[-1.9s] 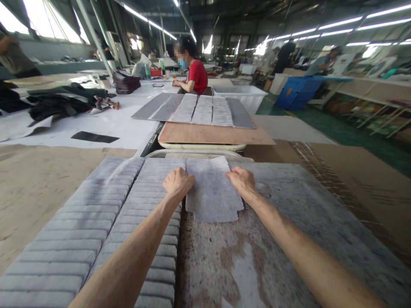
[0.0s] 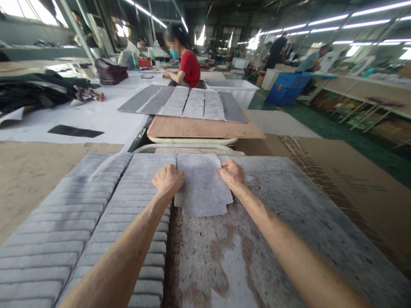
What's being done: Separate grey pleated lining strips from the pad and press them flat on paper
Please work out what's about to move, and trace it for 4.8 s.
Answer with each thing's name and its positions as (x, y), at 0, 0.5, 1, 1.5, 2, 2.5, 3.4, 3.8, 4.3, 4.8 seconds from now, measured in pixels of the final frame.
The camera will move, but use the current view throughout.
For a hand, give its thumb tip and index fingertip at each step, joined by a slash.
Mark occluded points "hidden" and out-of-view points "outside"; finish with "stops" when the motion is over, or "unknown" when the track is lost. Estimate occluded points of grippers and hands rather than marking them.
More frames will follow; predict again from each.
left hand: (179, 173)/(177, 175) (179, 173)/(177, 176) (181, 172)/(168, 167) (174, 164)/(167, 164) unknown
right hand: (221, 171)/(222, 166) (221, 170)/(222, 165) (220, 171)/(217, 162) (189, 191)/(188, 177) unknown

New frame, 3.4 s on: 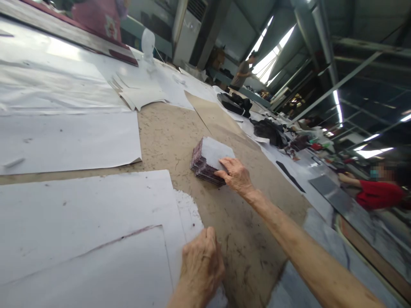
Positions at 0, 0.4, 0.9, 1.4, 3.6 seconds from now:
bunch of grey lining pieces: (216, 154) (216, 154) (217, 154) (229, 137) outside
left hand: (211, 244)/(215, 247) (211, 243)/(215, 247) (211, 244)/(215, 248) (211, 243)/(214, 248) outside/(89, 204)
right hand: (216, 171)/(218, 162) (217, 170)/(218, 163) (219, 170)/(218, 163) (242, 146)/(241, 138) outside

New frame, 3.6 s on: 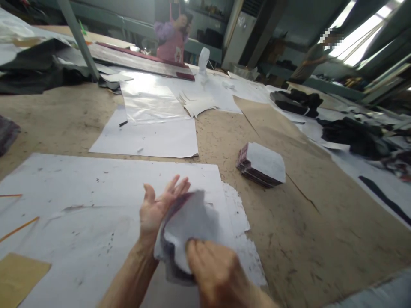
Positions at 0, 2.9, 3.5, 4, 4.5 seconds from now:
bunch of grey lining pieces: (188, 233) outside outside outside outside
left hand: (150, 181)/(178, 175) outside outside (92, 198)/(151, 181) outside

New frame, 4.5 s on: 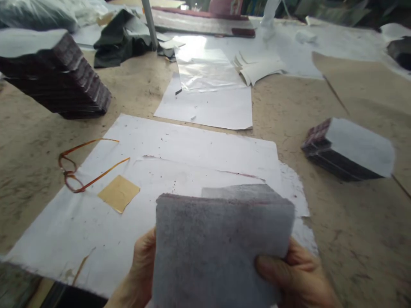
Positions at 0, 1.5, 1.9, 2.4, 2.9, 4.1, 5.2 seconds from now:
bunch of grey lining pieces: (222, 252) (219, 235) (217, 226) (215, 233) (213, 229) (216, 230) (215, 222)
left hand: (171, 227)/(184, 230) (192, 210)/(187, 199) (192, 210)/(191, 198) (195, 206)/(196, 195) (197, 198)/(196, 189) (203, 204)/(201, 193) (180, 211)/(168, 187)
right hand: (261, 256)/(244, 219) (244, 232)/(243, 225) (239, 213)/(239, 206) (234, 213)/(232, 201) (233, 206)/(230, 199) (238, 216)/(241, 210) (209, 238)/(217, 207)

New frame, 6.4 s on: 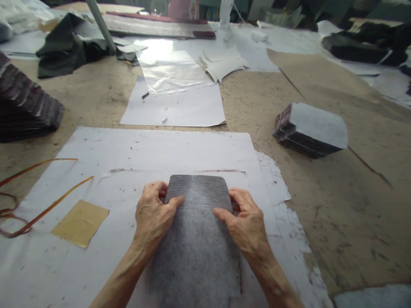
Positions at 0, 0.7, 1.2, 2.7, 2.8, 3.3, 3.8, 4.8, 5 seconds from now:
bunch of grey lining pieces: (196, 240) (197, 234) (197, 234) (197, 233) (196, 228) (195, 226) (193, 230) (189, 237) (185, 240)
left hand: (181, 194)/(173, 194) (167, 215)/(148, 193) (170, 204)/(155, 192) (183, 189)/(185, 184) (184, 190)/(184, 185) (183, 189)/(186, 187) (183, 192)/(185, 187) (176, 201)/(168, 178) (168, 200)/(155, 174)
right hand: (220, 208)/(221, 199) (230, 202)/(239, 184) (219, 198)/(228, 184) (215, 198)/(218, 189) (213, 196)/(213, 183) (214, 190)/(212, 179) (210, 193)/(210, 181) (215, 201)/(227, 179) (197, 242)/(206, 207)

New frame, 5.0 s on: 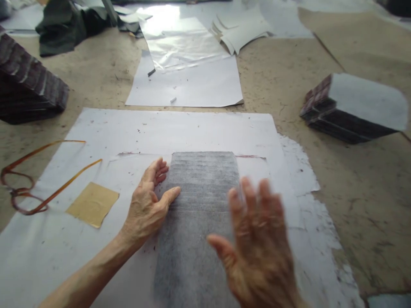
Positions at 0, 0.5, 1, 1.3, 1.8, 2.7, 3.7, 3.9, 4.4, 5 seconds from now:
bunch of grey lining pieces: (200, 229) (202, 226) (204, 219) (204, 210) (208, 188) (214, 176) (212, 184) (212, 184) (213, 189) (204, 190)
left hand: (179, 186)/(165, 159) (181, 189)/(167, 174) (181, 189)/(177, 185) (184, 188)/(178, 190) (193, 159)/(189, 144) (195, 136)/(189, 127) (196, 153)/(183, 129) (200, 160)/(188, 136) (198, 159)/(188, 136) (183, 179)/(177, 152)
right hand: (212, 232)/(225, 195) (232, 217)/(244, 198) (230, 213)/(238, 202) (230, 210)/(246, 183) (229, 169)/(221, 150) (230, 138)/(229, 126) (219, 146)/(223, 128) (218, 150)/(220, 132) (233, 149)/(239, 156) (223, 174)/(242, 151)

